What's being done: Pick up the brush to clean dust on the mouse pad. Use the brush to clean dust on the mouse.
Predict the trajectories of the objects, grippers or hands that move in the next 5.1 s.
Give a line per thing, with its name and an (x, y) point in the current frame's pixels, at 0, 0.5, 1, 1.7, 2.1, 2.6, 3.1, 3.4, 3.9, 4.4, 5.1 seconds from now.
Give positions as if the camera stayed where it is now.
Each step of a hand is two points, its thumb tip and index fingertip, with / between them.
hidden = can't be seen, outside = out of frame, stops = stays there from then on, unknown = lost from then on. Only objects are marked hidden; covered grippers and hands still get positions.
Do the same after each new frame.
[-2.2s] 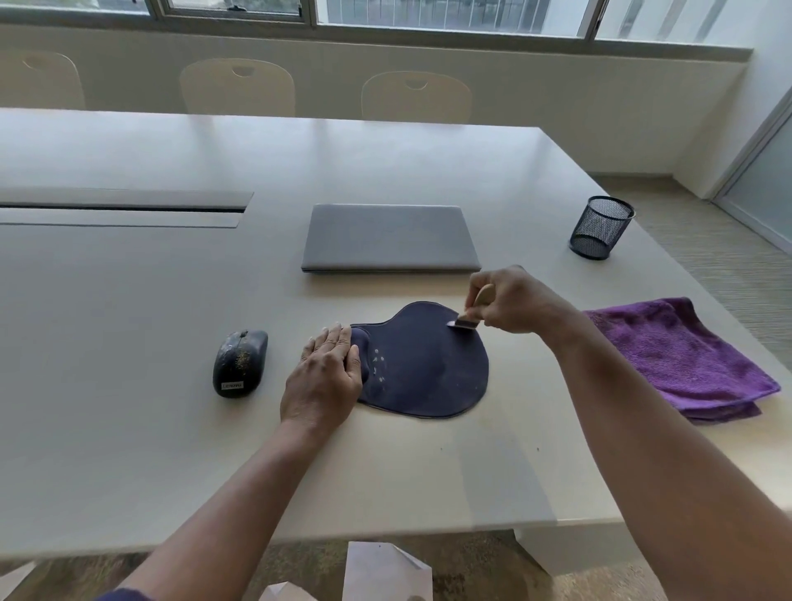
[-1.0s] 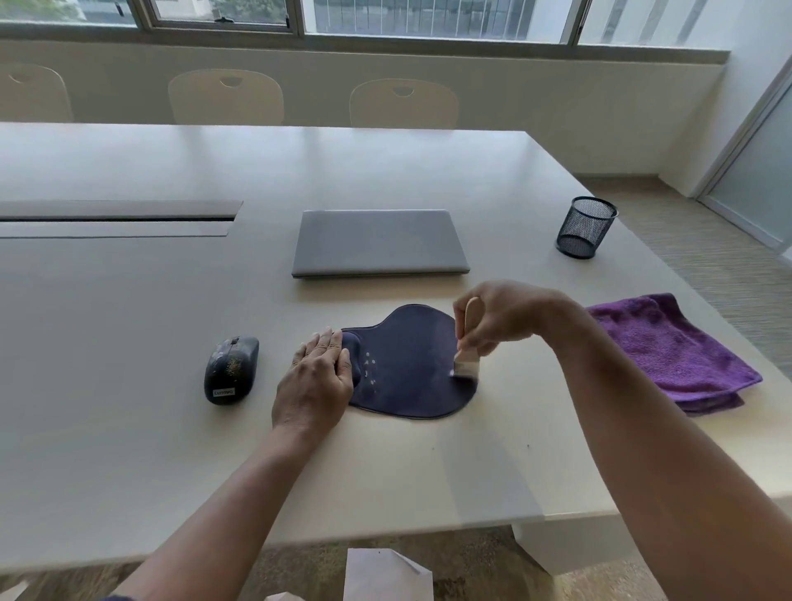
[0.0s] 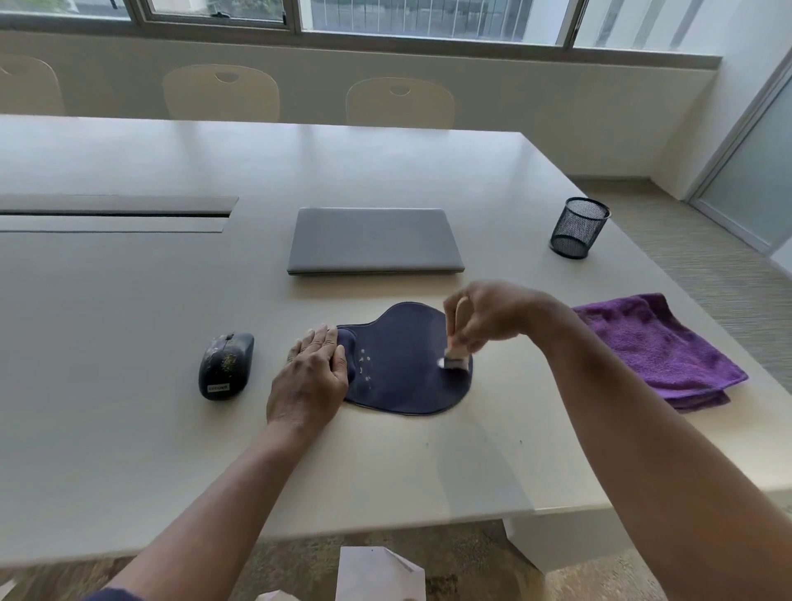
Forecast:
small wooden-handled brush: (459, 337) (444, 332) (438, 347) (444, 294) (453, 316) (457, 342) (425, 367) (394, 328) (323, 292) (261, 284) (240, 295)
left hand: (335, 348)/(329, 325) (334, 348)/(328, 324) (333, 348)/(326, 322) (334, 349)/(325, 324) (333, 347)/(327, 324) (333, 349)/(327, 325) (334, 347)/(327, 324) (336, 345)/(330, 322) (257, 273)/(273, 267) (186, 324)/(193, 308) (219, 402)/(222, 326)
right hand: (455, 344)/(453, 336) (438, 337)/(442, 330) (433, 352)/(432, 346) (441, 297)/(444, 296) (447, 319)/(448, 315) (454, 345)/(453, 340) (423, 368)/(420, 363) (389, 327)/(392, 321) (317, 290)/(324, 284) (256, 285)/(260, 278) (234, 300)/(234, 294)

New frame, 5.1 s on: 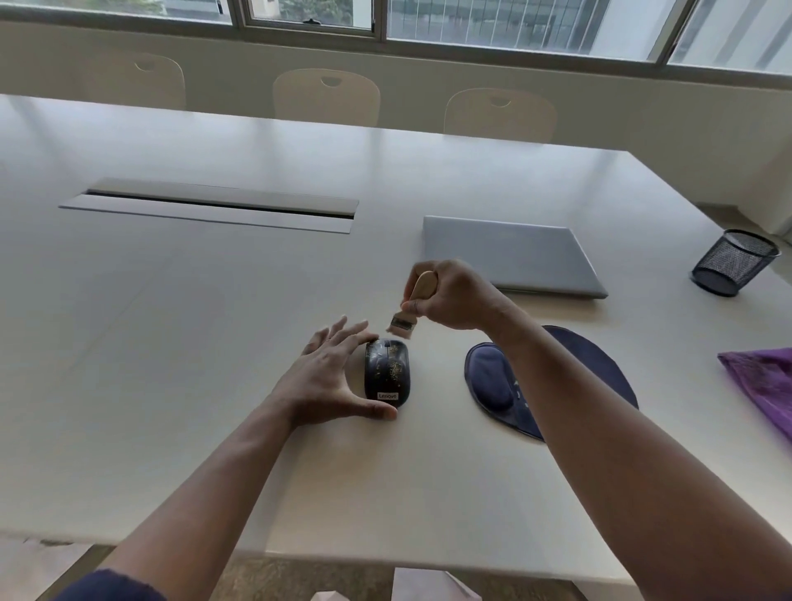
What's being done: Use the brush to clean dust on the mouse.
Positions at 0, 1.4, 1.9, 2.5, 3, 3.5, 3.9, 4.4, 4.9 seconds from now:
small wooden-handled brush: (413, 305) (425, 332) (425, 344) (426, 356) (425, 321) (424, 319) (423, 318) (414, 321) (436, 296)
right hand: (406, 309)/(408, 303) (420, 343)/(422, 334) (418, 356)/(418, 347) (420, 366)/(420, 355) (420, 328)/(423, 324) (420, 326)/(421, 321) (418, 322)/(420, 320) (410, 327)/(412, 324) (434, 290)/(440, 288)

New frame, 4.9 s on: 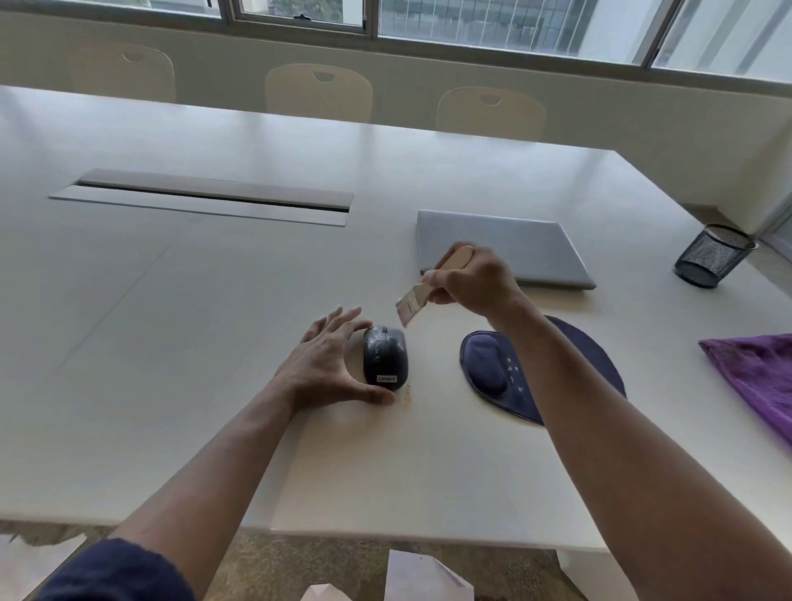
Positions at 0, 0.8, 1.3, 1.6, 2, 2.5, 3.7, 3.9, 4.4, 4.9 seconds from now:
small wooden-handled brush: (433, 284) (428, 300) (431, 302) (432, 320) (429, 331) (428, 348) (421, 329) (424, 301) (420, 334) (425, 296)
right hand: (431, 278)/(437, 275) (431, 299)/(437, 290) (429, 300)/(436, 288) (422, 321)/(431, 311) (416, 331)/(424, 319) (419, 355)/(421, 341) (411, 333)/(421, 325) (417, 303)/(424, 301) (406, 340)/(414, 327) (418, 296)/(424, 296)

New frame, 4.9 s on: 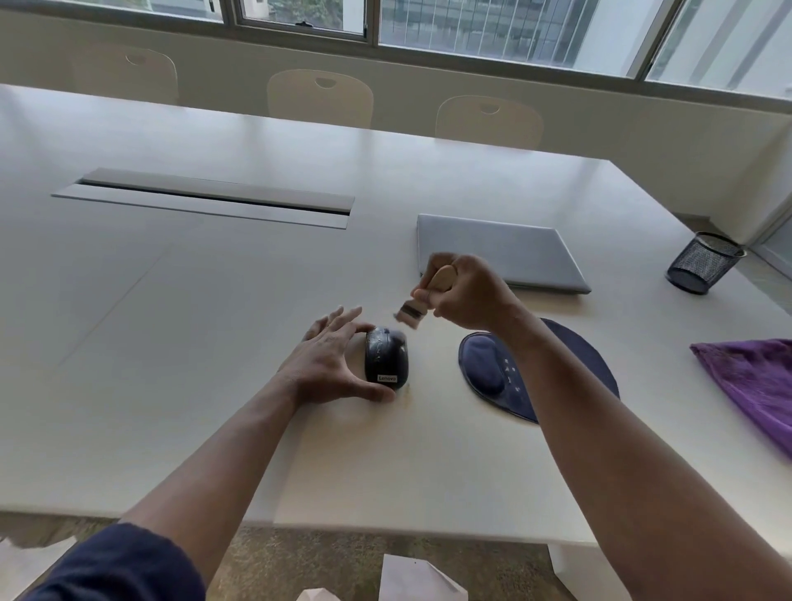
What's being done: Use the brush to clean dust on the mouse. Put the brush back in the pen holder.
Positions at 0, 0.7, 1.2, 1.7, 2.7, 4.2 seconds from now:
small wooden-handled brush: (426, 296) (427, 304) (434, 305) (480, 282) (696, 271) (715, 249)
left hand: (392, 395)/(377, 325) (392, 394)/(377, 324) (391, 389)/(372, 315) (392, 300)/(392, 291) (673, 281)/(670, 280) (684, 313)/(660, 290)
right hand: (419, 296)/(425, 296) (416, 305)/(427, 301) (433, 304)/(443, 295) (492, 269)/(505, 257) (728, 258)/(737, 257) (744, 227)/(767, 220)

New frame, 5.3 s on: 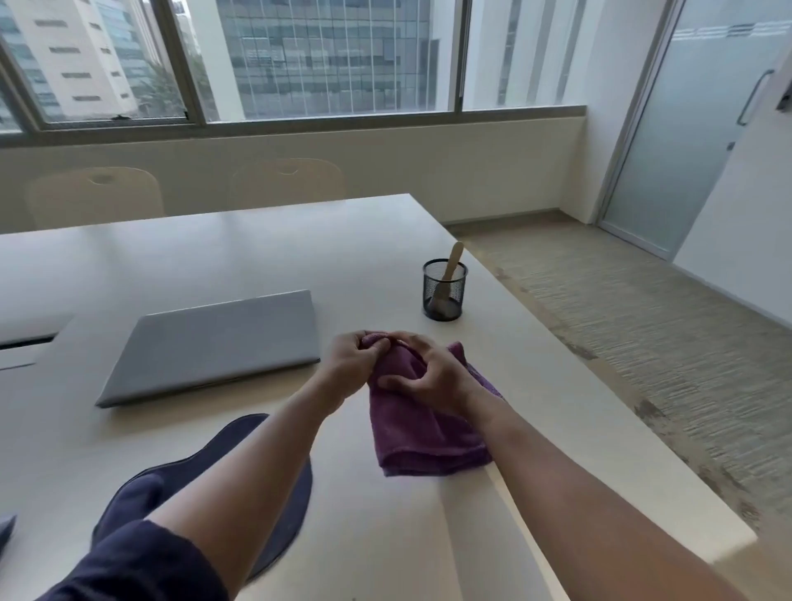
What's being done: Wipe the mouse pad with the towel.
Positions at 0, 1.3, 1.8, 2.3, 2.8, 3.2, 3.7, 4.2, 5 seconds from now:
purple towel: (424, 413) (225, 514) (212, 522) (217, 519) (216, 520) (217, 532) (217, 542) (224, 518) (251, 495)
left hand: (385, 343)/(393, 341) (125, 493)/(146, 465) stops
right hand: (380, 383)/(383, 340) (163, 486)/(163, 482) (163, 485)/(160, 479) (179, 477)/(172, 476) (168, 488)/(163, 485) (165, 500)/(165, 496) (151, 504)/(148, 501) (173, 462)/(173, 450) (212, 434)/(209, 425)

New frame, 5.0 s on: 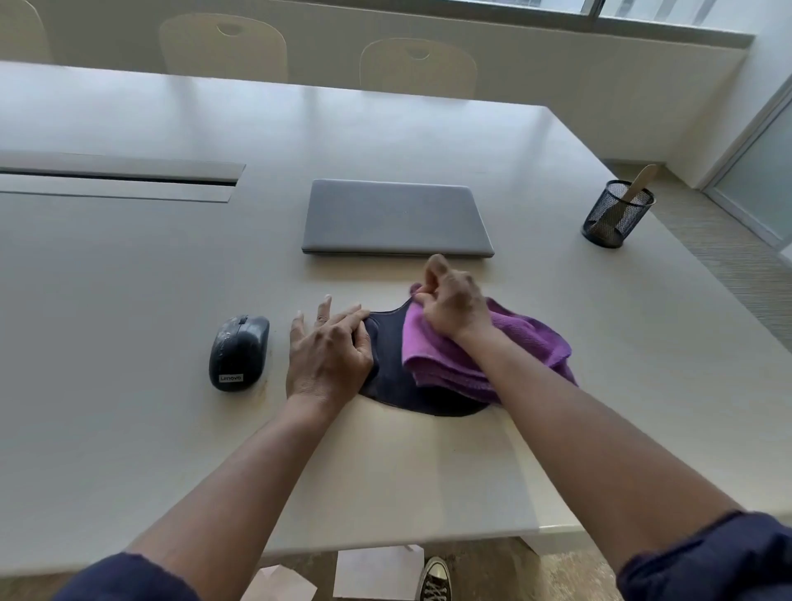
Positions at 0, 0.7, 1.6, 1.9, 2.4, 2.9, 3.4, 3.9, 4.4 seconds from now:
purple towel: (483, 348) (470, 363) (472, 371) (473, 372) (472, 379) (469, 378) (471, 388) (468, 402) (469, 404)
right hand: (419, 294)/(426, 285) (391, 326)/(401, 312) (391, 338)/(399, 327) (393, 347)/(401, 336) (392, 350)/(399, 339) (389, 342)/(395, 331) (390, 361)/(394, 349) (388, 389)/(386, 375) (387, 384)/(389, 367)

